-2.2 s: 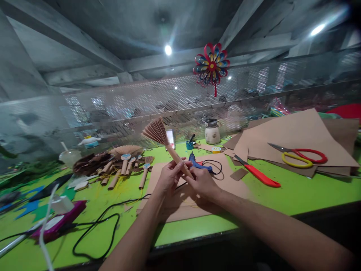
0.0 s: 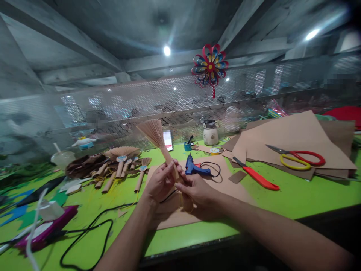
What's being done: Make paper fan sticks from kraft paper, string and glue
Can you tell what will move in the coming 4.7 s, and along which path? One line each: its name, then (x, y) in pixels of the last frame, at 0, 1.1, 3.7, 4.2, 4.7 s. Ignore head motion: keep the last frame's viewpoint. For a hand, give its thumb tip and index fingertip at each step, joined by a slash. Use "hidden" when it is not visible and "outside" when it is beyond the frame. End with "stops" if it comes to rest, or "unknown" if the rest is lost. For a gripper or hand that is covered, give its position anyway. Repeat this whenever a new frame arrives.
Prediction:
pleated kraft paper fan stick with yellow string: (165, 153) (186, 145) (185, 144) stops
right hand: (175, 186)/(177, 191) (186, 168)/(190, 176) stops

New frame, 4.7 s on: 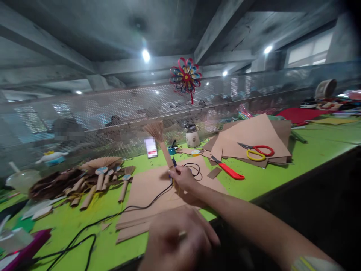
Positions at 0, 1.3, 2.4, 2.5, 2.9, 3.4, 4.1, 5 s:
pleated kraft paper fan stick with yellow string: (165, 150) (140, 161) (153, 157) (153, 158) (154, 163) (148, 163) (151, 162) (133, 164)
left hand: (203, 232)/(206, 253) (143, 164)/(147, 161) (156, 163)/(162, 161) (155, 163)/(159, 161) (155, 165)/(161, 163) (152, 164)/(156, 164) (158, 166)/(159, 168) (137, 164)/(141, 164)
right hand: (169, 171)/(173, 178) (163, 194)/(165, 203) (161, 182)/(166, 188) (163, 181)/(166, 185) (167, 182)/(165, 184) (167, 190)/(167, 197) (170, 209)/(171, 211) (170, 180)/(174, 185)

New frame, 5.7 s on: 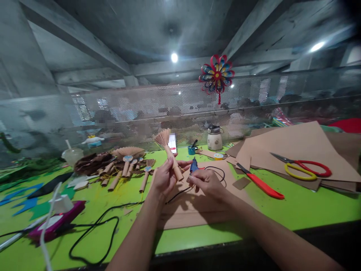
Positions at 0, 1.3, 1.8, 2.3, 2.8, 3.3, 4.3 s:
pleated kraft paper fan stick with yellow string: (170, 155) (162, 151) (176, 156) (180, 155) (181, 157) (179, 159) (161, 157)
left hand: (173, 159)/(177, 153) (165, 157)/(171, 153) (181, 160)/(186, 166) (181, 162)/(188, 161) (181, 163)/(187, 163) (179, 164)/(185, 162) (168, 158)/(167, 160)
right hand: (189, 179)/(189, 186) (194, 198)/(202, 211) (181, 186)/(180, 193) (185, 178)/(187, 193) (183, 186)/(192, 203) (183, 188)/(190, 197) (192, 237)/(194, 241)

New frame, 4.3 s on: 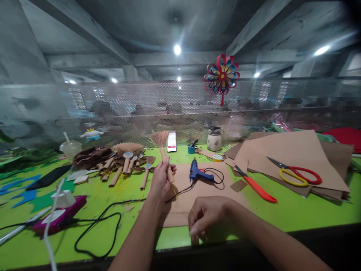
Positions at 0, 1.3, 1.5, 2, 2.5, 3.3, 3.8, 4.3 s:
pleated kraft paper fan stick with yellow string: (164, 157) (181, 146) (181, 148) (180, 148) (183, 152) (188, 153) (188, 153) (188, 157)
left hand: (171, 159)/(170, 161) (180, 153)/(183, 151) (181, 156)/(185, 152) (181, 157)/(183, 155) (184, 160)/(185, 158) (190, 164)/(193, 166) (187, 160)/(192, 165) (195, 165)/(195, 171)
right hand: (194, 237)/(195, 240) (195, 169)/(191, 174) (190, 191)/(185, 196) (202, 233)/(199, 234) (199, 179)/(203, 188) (189, 181)/(194, 190) (188, 179)/(194, 187) (184, 187)/(187, 190)

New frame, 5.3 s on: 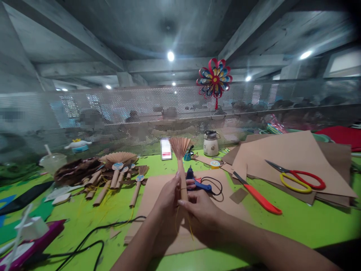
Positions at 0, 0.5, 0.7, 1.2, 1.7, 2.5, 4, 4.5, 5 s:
pleated kraft paper fan stick with yellow string: (182, 170) (173, 167) (174, 167) (172, 167) (173, 168) (168, 169) (163, 187) (162, 184) (160, 184)
left hand: (183, 173)/(190, 178) (179, 172)/(180, 173) (179, 173)/(181, 173) (179, 173)/(179, 174) (177, 173)/(179, 174) (172, 171)/(173, 171) (165, 190)/(166, 192) (164, 189)/(164, 191) (161, 187)/(159, 193)

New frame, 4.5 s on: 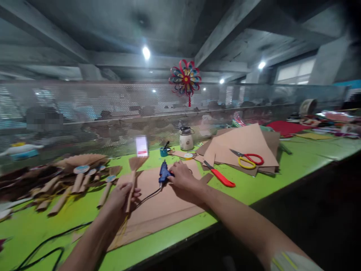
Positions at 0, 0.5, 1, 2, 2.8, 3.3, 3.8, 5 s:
left hand: (136, 185)/(136, 187) (133, 184)/(131, 190) (130, 178)/(127, 181) (188, 198)/(182, 205) (188, 204)/(183, 209) (187, 206)/(183, 208) (187, 200)/(182, 206) (186, 199)/(182, 205)
right hand: (168, 177)/(171, 174) (167, 173)/(169, 174) (173, 164)/(173, 165) (176, 157)/(179, 166) (182, 151)/(183, 161) (185, 149)/(187, 158) (216, 170)/(224, 174) (217, 158)/(217, 155)

